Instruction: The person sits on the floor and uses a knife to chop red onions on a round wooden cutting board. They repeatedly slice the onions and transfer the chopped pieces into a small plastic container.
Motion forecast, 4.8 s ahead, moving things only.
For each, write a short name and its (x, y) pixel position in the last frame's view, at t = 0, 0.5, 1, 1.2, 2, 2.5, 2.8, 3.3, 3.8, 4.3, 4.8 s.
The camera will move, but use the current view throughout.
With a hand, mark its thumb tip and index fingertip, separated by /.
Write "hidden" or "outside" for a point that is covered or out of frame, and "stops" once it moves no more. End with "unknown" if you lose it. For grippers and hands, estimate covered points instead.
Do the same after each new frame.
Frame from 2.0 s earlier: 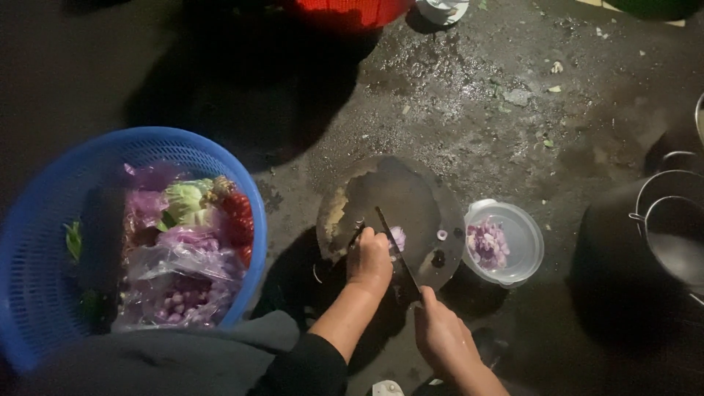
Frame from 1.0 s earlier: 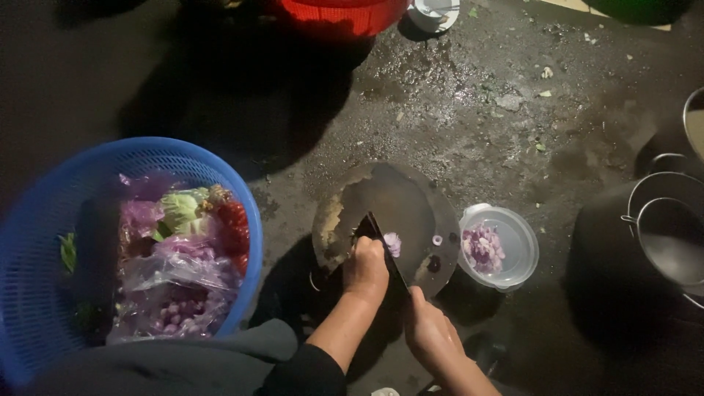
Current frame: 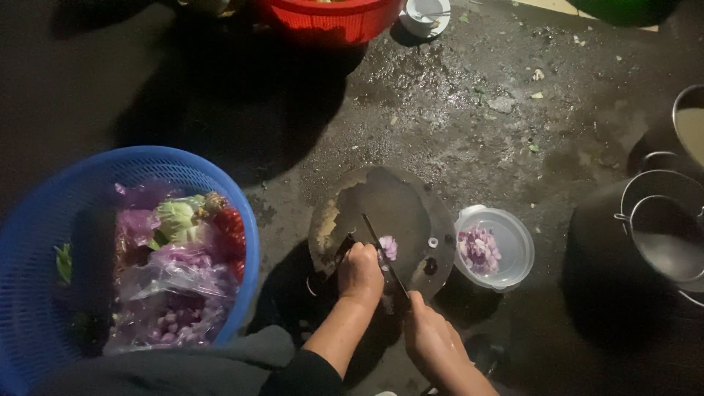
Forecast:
kitchen knife: (387, 262) (385, 262) (383, 263) (382, 263) (382, 263) (380, 266) (387, 263) (394, 263) (387, 266) (386, 274) (384, 275)
left hand: (364, 266)/(371, 260) (362, 264)/(370, 261) (365, 264)/(369, 263) (363, 267)/(368, 264) (363, 266)/(370, 264) (355, 267)/(362, 267) (354, 265)/(362, 267) (366, 249)/(366, 246) (353, 257)/(358, 243) (359, 263)/(362, 267) (355, 265)/(363, 264)
right hand: (409, 320)/(411, 318) (411, 318)/(409, 321) (407, 319)/(404, 319) (410, 319)/(405, 317) (408, 323)/(405, 320) (401, 315)/(401, 320) (407, 314)/(405, 314) (410, 304)/(413, 316) (405, 315)/(411, 320) (415, 329)/(409, 324) (412, 336)/(406, 324)

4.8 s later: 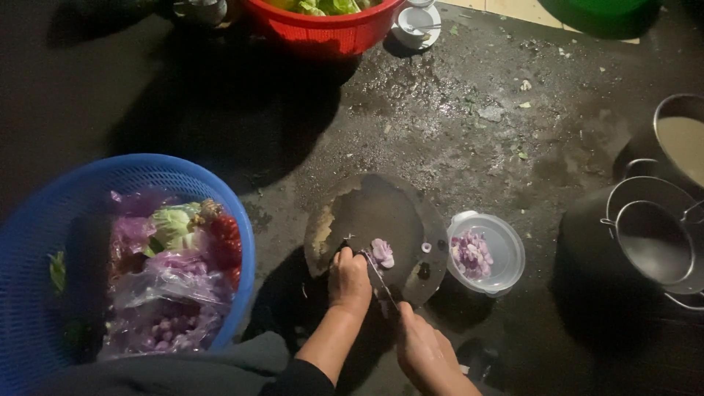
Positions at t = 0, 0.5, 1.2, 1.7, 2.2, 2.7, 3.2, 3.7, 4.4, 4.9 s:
right hand: (408, 339)/(402, 327) (407, 329)/(399, 328) (406, 335)/(399, 326) (407, 330)/(402, 328) (402, 326)/(400, 327) (406, 330)/(397, 325) stops

